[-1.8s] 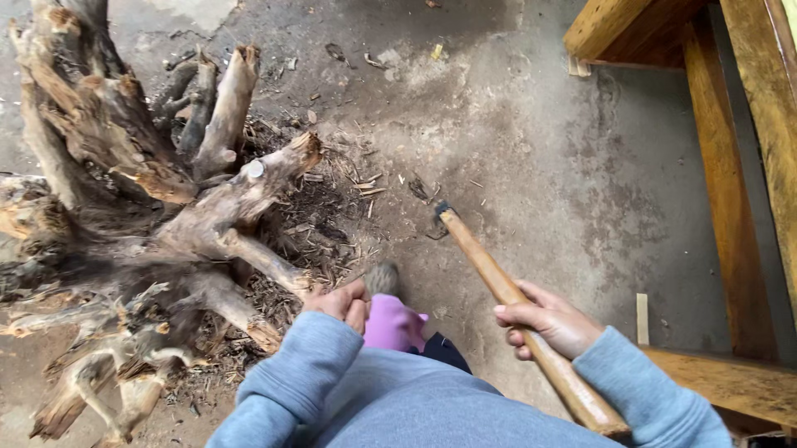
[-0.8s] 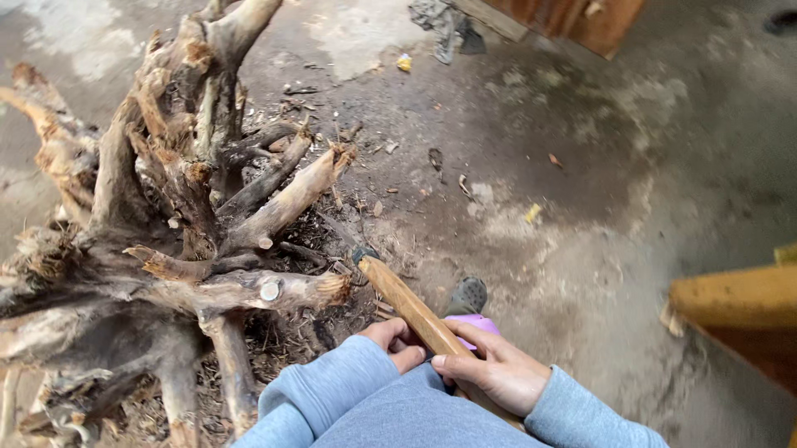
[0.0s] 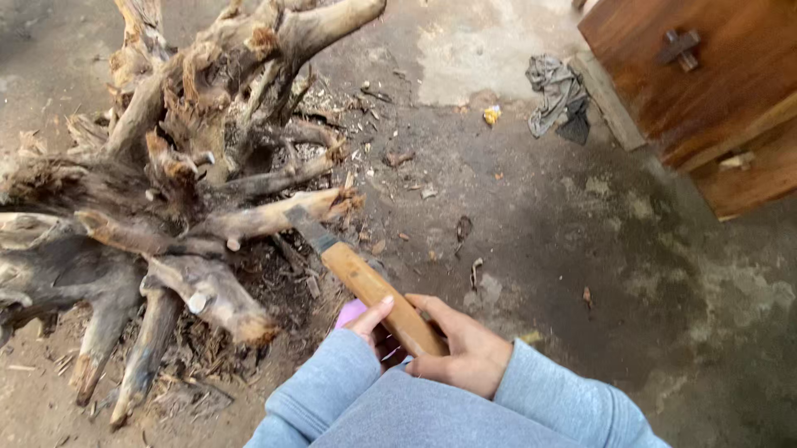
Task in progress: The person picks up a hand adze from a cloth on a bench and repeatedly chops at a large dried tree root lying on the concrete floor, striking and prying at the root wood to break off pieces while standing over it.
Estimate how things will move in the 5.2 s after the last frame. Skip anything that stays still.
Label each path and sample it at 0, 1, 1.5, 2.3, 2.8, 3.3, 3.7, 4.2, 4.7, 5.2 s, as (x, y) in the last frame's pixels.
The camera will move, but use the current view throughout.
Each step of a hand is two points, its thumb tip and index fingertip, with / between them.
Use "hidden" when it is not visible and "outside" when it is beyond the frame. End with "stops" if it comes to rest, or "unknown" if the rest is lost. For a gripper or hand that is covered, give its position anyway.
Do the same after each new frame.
wooden-handled hand adze: (372, 290) (369, 133) (394, 64) (354, 40) (343, 23) (334, 7) (333, 35) (322, 53) (329, 61) outside
left hand: (386, 302)/(399, 305) (376, 146)/(393, 151) (386, 79)/(395, 88) (344, 38)/(368, 37) (331, 30)/(353, 27) (316, 11)/outside (328, 43)/(350, 36) (305, 64)/(329, 60) (305, 66)/(327, 68) outside
right hand: (408, 372)/(398, 301) (407, 106)/(385, 116) (430, 36)/(414, 53) (361, 16)/(353, 37) outside/(343, 15) outside/(337, 2) (344, 1)/(334, 24) (322, 22)/(310, 37) (320, 32)/(326, 50) outside

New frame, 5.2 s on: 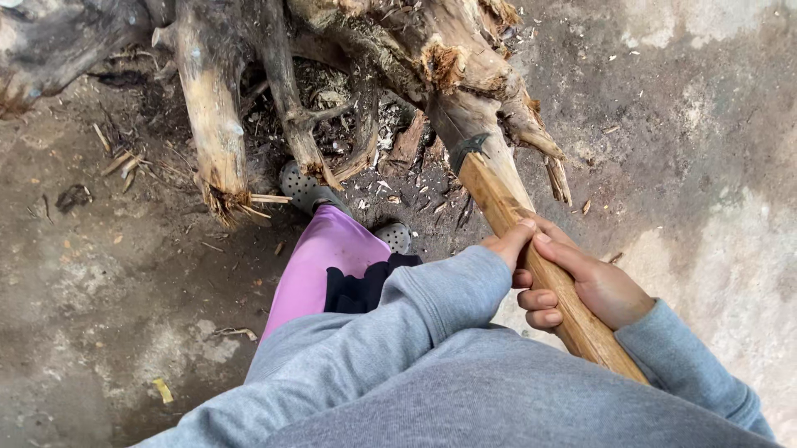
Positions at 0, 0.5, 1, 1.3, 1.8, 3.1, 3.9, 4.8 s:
wooden-handled hand adze: (519, 230) (485, 213) (473, 211) (447, 183) (442, 155) (449, 163) (448, 200) (455, 170)
left hand: (527, 219)/(536, 251) (483, 189)/(505, 223) (472, 194)/(490, 223) (436, 148)/(458, 178) (435, 121)/(448, 153) (460, 148)/(472, 168) (469, 225)/(460, 218) (478, 206)/(477, 226)
right hand: (540, 243)/(515, 224) (483, 200)/(464, 186) (477, 213)/(464, 195) (438, 156)/(426, 148) (435, 123)/(431, 151) (458, 191)/(464, 166) (462, 167)/(454, 189) (443, 124)/(436, 148)

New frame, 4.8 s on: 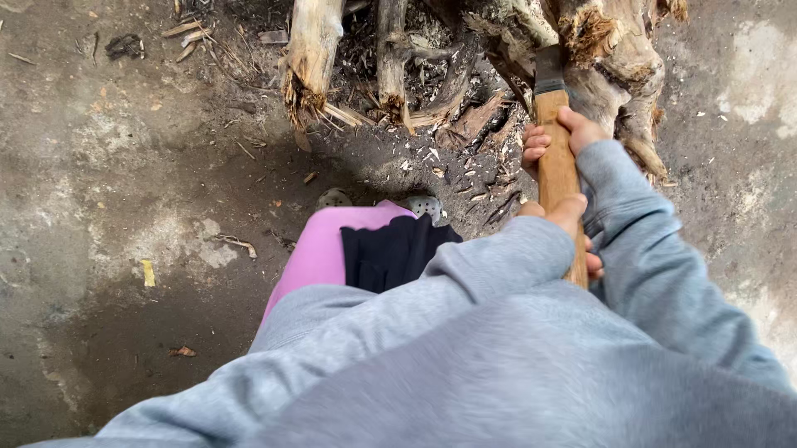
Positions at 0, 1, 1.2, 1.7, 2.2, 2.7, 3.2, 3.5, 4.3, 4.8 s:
wooden-handled hand adze: (557, 162) (535, 197) (531, 220) (567, 203) (589, 129) (522, 183) (511, 188) (526, 214) (524, 221) (528, 177)
left hand: (582, 202)/(562, 223) (520, 215)/(546, 260) (508, 241)/(540, 293) (573, 221)/(599, 267) (603, 126)/(617, 162) (524, 213)/(522, 236) (522, 217)/(519, 242) (536, 261)/(536, 274) (530, 292)/(485, 288) (532, 208)/(532, 232)
right hand: (553, 113)/(538, 134) (544, 131)/(525, 151) (535, 158)/(539, 152) (564, 134)/(543, 151) (610, 85)/(591, 93) (539, 123)/(529, 135) (538, 121)/(522, 132) (536, 139)/(522, 154) (554, 168)/(532, 173) (540, 122)/(527, 129)

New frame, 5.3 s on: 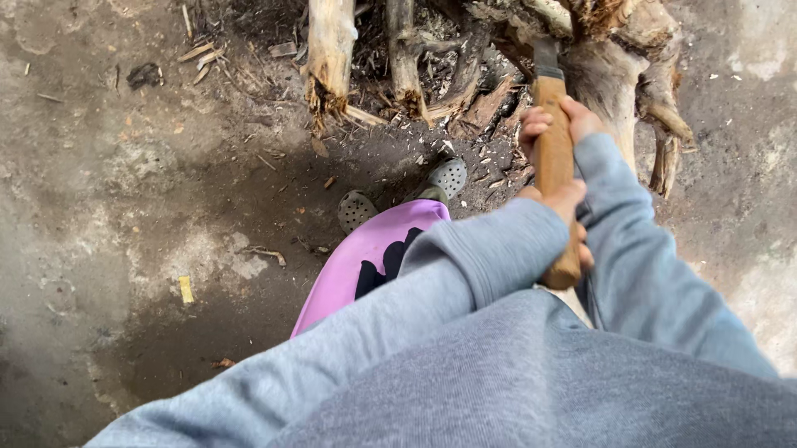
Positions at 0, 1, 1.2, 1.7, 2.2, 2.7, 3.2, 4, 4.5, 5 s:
wooden-handled hand adze: (553, 149) (540, 133) (557, 139) (529, 124) (555, 149) (544, 91) (555, 105) (565, 148) (543, 110) (532, 78)
left hand: (580, 178)/(566, 201) (556, 158)/(566, 180) (589, 179)/(567, 193) (552, 147)/(543, 167) (566, 190)/(585, 210) (561, 100)/(575, 138) (581, 125)/(587, 159) (572, 190)/(601, 218) (545, 126)/(583, 153) (536, 103)/(567, 132)
right hand: (554, 91)/(543, 105) (536, 85)/(525, 101) (555, 90)/(540, 107) (518, 72)/(502, 80) (544, 96)/(529, 112) (537, 39)/(513, 57) (540, 64)/(535, 84) (553, 91)/(540, 111) (530, 67)/(523, 89) (521, 41)/(514, 57)

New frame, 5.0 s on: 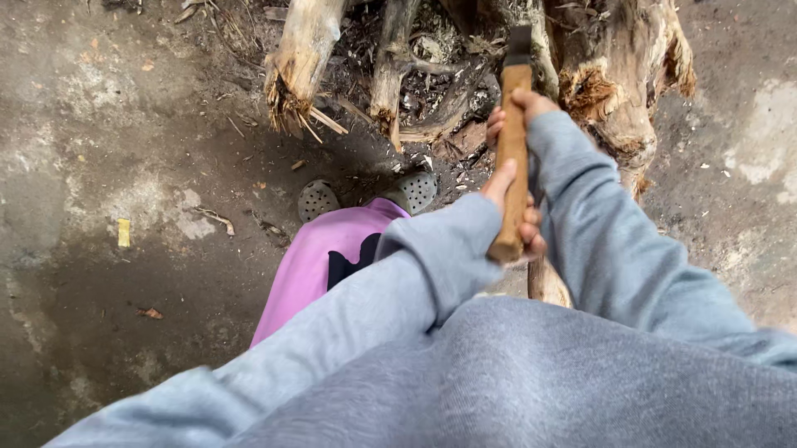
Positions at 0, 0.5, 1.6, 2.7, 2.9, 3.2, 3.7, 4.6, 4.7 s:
wooden-handled hand adze: (513, 137) (489, 140) (469, 223) (483, 211) (492, 209) (488, 195) (484, 180) (497, 175) (497, 176)
left hand: (507, 166)/(529, 205) (476, 169)/(503, 205) (483, 259)/(471, 280) (505, 254)/(497, 271) (504, 259)/(491, 270) (508, 224)/(494, 242) (466, 231)/(474, 265) (480, 217)/(495, 261) (475, 219)/(491, 264)
right hand: (516, 92)/(505, 107) (485, 103)/(476, 113) (476, 178)/(461, 185) (490, 174)/(475, 194) (502, 167)/(487, 194) (493, 151)/(481, 174) (478, 161)/(509, 145) (489, 156)/(497, 152) (486, 162)/(499, 151)

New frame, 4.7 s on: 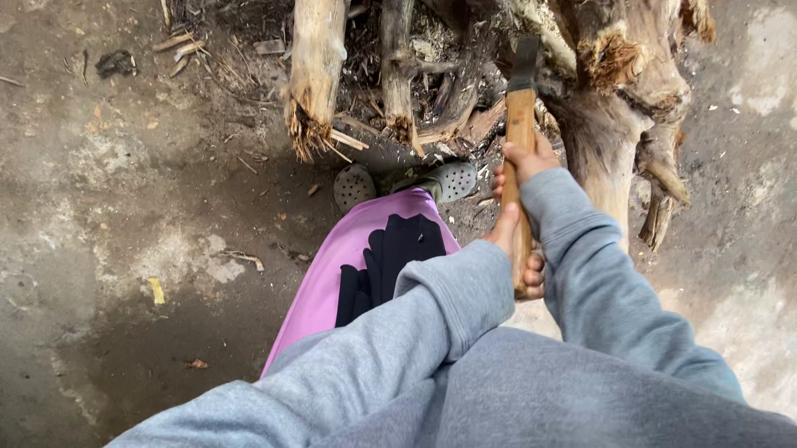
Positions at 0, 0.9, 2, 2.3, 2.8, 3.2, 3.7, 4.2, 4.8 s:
wooden-handled hand adze: (519, 156) (541, 123) (527, 134) (539, 123) (547, 119) (546, 111) (540, 101) (513, 90) (487, 88)
left hand: (506, 203)/(532, 244) (532, 132)/(576, 178) (524, 160)/(565, 191) (561, 137)/(557, 170) (592, 213)/(564, 155) (606, 215)/(575, 148) (572, 129)/(548, 156) (532, 120)/(532, 144) (496, 119)/(517, 146)
right hand: (506, 144)/(515, 131) (524, 101)/(543, 82) (506, 123)/(527, 99) (536, 94)/(530, 110) (534, 86)/(531, 99) (528, 83)/(523, 87) (528, 64)/(526, 69) (498, 61)/(511, 53) (482, 73)/(494, 62)

